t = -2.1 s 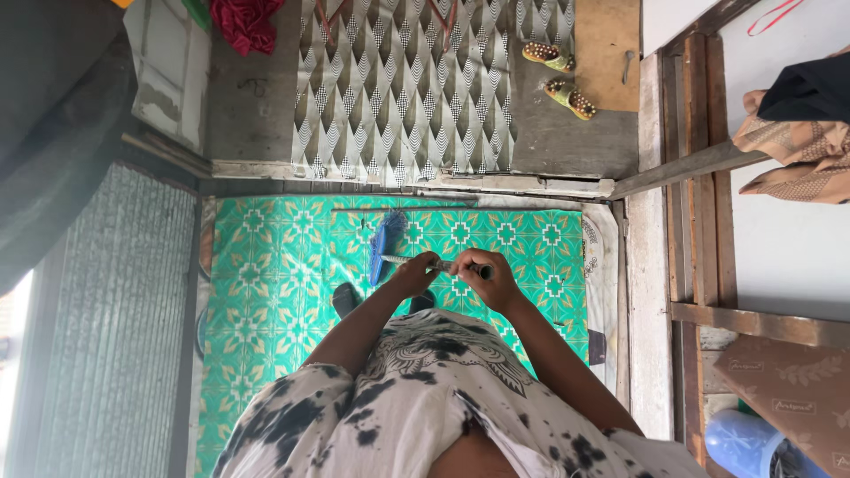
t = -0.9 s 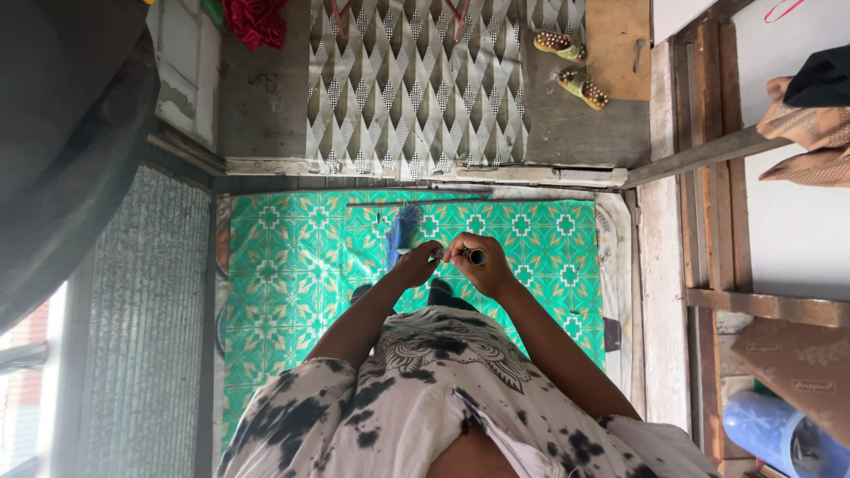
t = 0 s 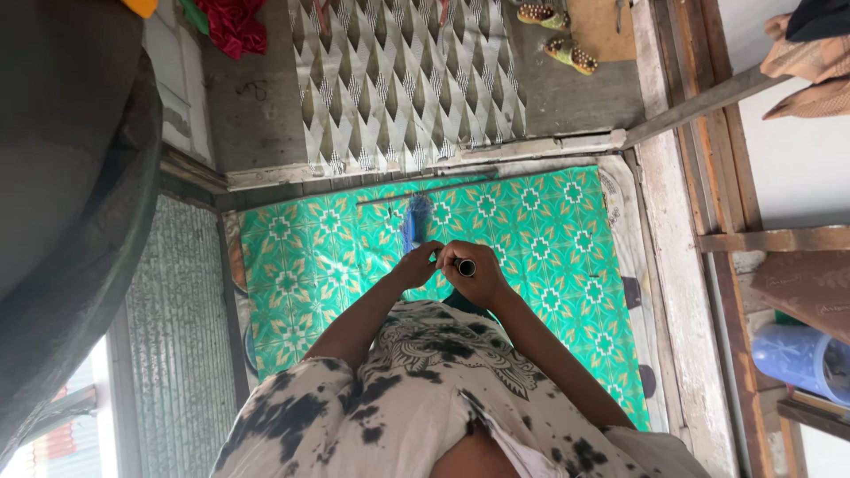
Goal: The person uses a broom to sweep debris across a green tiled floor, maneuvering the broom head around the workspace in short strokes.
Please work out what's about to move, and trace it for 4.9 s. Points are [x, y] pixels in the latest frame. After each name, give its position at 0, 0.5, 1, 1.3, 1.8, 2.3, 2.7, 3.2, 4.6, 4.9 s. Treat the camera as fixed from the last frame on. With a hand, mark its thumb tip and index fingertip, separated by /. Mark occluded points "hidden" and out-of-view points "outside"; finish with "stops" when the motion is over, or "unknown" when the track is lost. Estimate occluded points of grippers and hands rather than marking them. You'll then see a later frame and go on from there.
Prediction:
blue broom with striped handle: [417, 243] [427, 258] [492, 277] [433, 297] [427, 317] [498, 334] [421, 354] [363, 383] [324, 403] [393, 384]
left hand: [442, 264]/[443, 252] [454, 276]/[454, 268] [512, 292]/[510, 286] [477, 306]/[468, 298] [463, 318]/[454, 305] [520, 341]/[515, 331] [474, 354]/[464, 344] [417, 371]/[407, 360] [384, 384]/[372, 378] [445, 388]/[437, 380]
right hand: [443, 266]/[450, 270] [469, 289]/[474, 293] [526, 334]/[528, 331] [518, 327]/[511, 330] [495, 356]/[493, 360] [550, 413]/[547, 409] [512, 386]/[504, 389] [426, 422]/[425, 425] [424, 448]/[416, 450] outside

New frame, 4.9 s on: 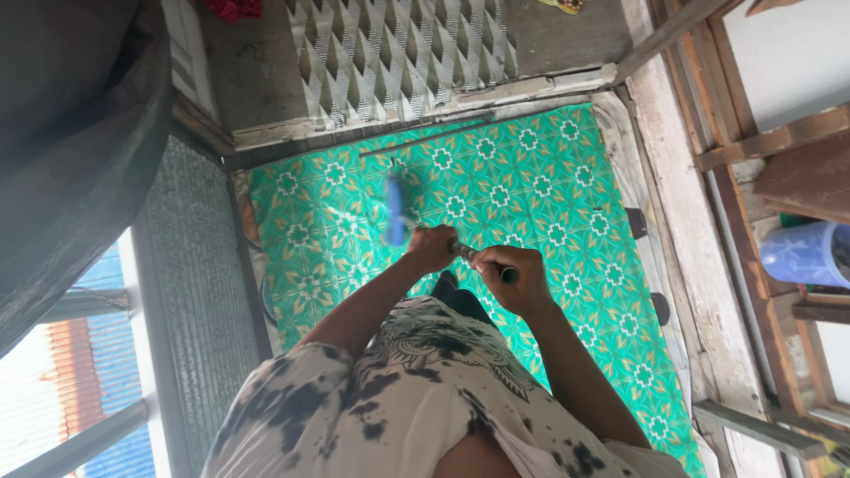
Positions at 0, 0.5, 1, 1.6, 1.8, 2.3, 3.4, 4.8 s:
blue broom with striped handle: [409, 224] [378, 269] [360, 271] [417, 242] [372, 275] [376, 291] [430, 407] [419, 444]
left hand: [459, 251]/[451, 247] [432, 275]/[421, 273] [424, 269]/[409, 268] [457, 262]/[453, 259] [432, 271]/[423, 269] [439, 286]/[428, 280] [472, 387]/[459, 371] [468, 415]/[456, 405]
right hand: [482, 264]/[478, 265] [454, 270]/[450, 275] [461, 263]/[455, 267] [462, 266]/[463, 267] [459, 261]/[455, 263] [487, 286]/[481, 287] [531, 431]/[527, 432] [545, 438]/[536, 442]

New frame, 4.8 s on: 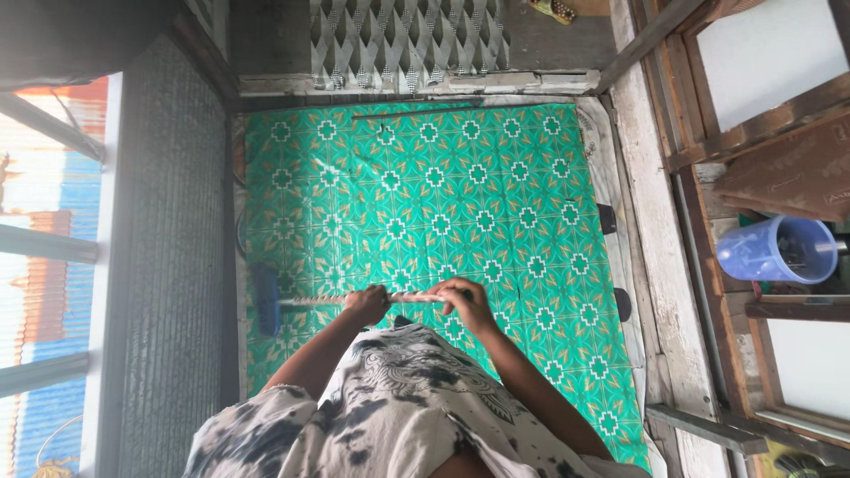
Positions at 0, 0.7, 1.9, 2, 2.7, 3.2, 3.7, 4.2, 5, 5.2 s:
blue broom with striped handle: [335, 300] [443, 271] [388, 344] [388, 354] [295, 473] outside outside outside outside outside
left hand: [393, 304]/[385, 297] [481, 300]/[478, 285] [448, 355]/[442, 334] [442, 365]/[437, 345] [363, 450]/[356, 430] outside/[452, 468] outside/[424, 475] outside outside outside
right hand: [445, 289]/[438, 295] [475, 302]/[477, 303] [439, 396]/[441, 394] [427, 409]/[430, 407] outside outside outside outside outside outside

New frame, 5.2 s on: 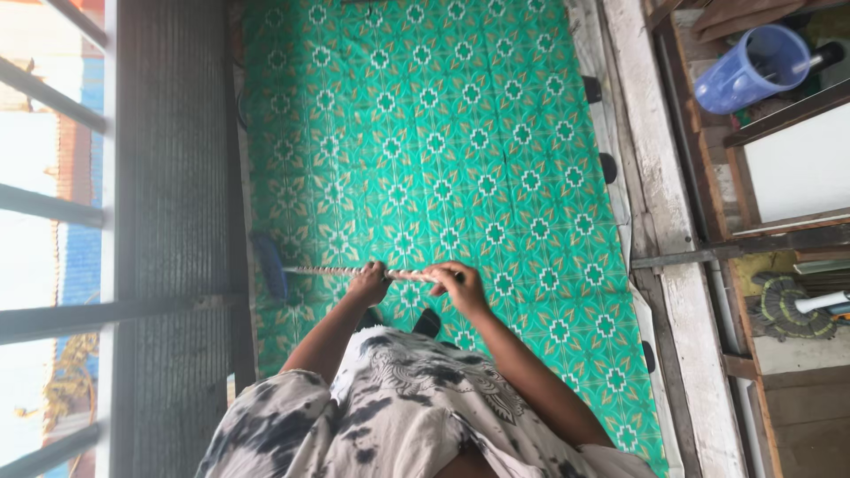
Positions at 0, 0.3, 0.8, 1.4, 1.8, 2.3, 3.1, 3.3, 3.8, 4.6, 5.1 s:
blue broom with striped handle: [343, 271] [433, 252] [413, 290] [278, 359] [331, 373] [285, 431] outside outside outside outside outside
left hand: [394, 278]/[385, 266] [471, 276]/[465, 261] [469, 299]/[461, 287] [341, 346]/[328, 338] [401, 380]/[396, 359] [359, 404]/[352, 388] outside outside outside outside outside
right hand: [438, 270]/[430, 271] [506, 276]/[503, 276] [498, 279]/[492, 283] [358, 337]/[354, 339] [366, 433]/[373, 436] [353, 428]/[352, 431] outside outside outside outside outside

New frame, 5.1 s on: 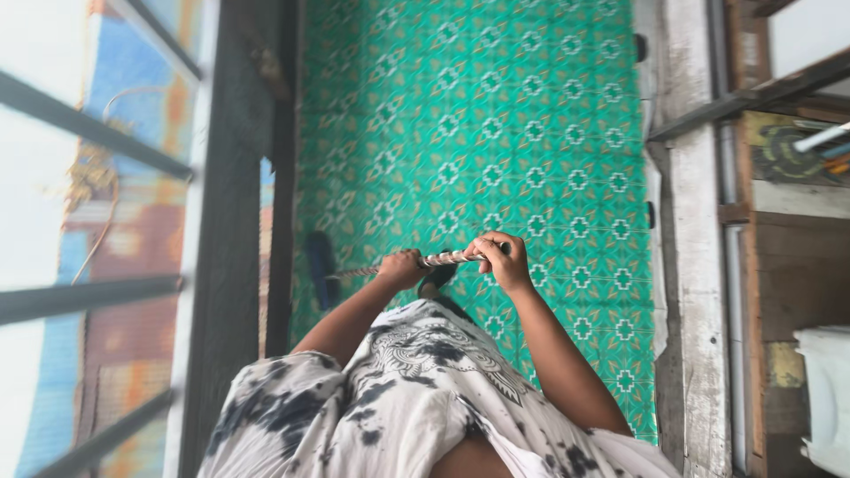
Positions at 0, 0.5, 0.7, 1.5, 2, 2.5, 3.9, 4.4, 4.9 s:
blue broom with striped handle: [371, 271] [415, 267] [444, 272] [516, 378] [528, 432] [416, 461] outside outside outside
left hand: [434, 270]/[417, 261] [471, 290]/[465, 274] [484, 296]/[480, 283] [538, 378]/[534, 363] [561, 426]/[555, 411] [453, 434]/[446, 422] outside outside outside
right hand: [479, 238]/[475, 251] [502, 321]/[496, 322] [495, 331]/[494, 333] [619, 471]/[609, 463] outside outside outside outside outside

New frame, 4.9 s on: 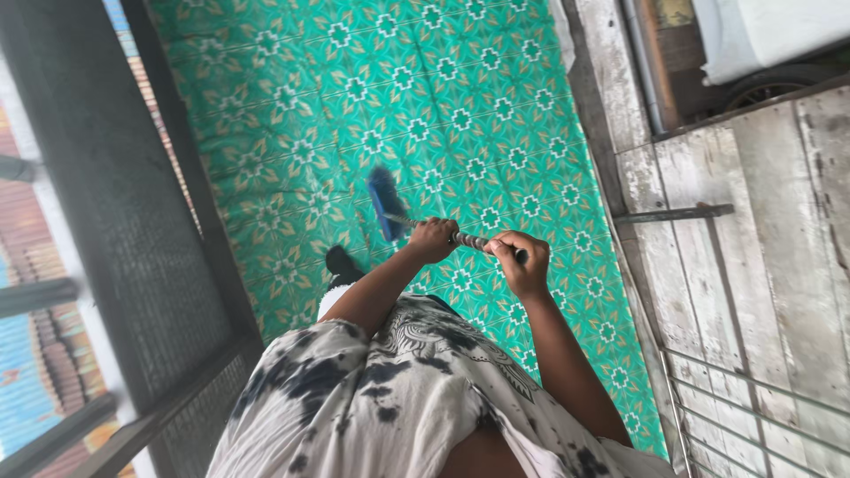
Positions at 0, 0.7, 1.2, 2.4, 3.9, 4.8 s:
blue broom with striped handle: [408, 222] [306, 321] [320, 428] outside outside outside
left hand: [461, 242]/[454, 231] [358, 302]/[347, 292] [366, 397]/[362, 381] outside outside outside
right hand: [494, 239]/[490, 244] [393, 322]/[390, 324] outside outside outside outside

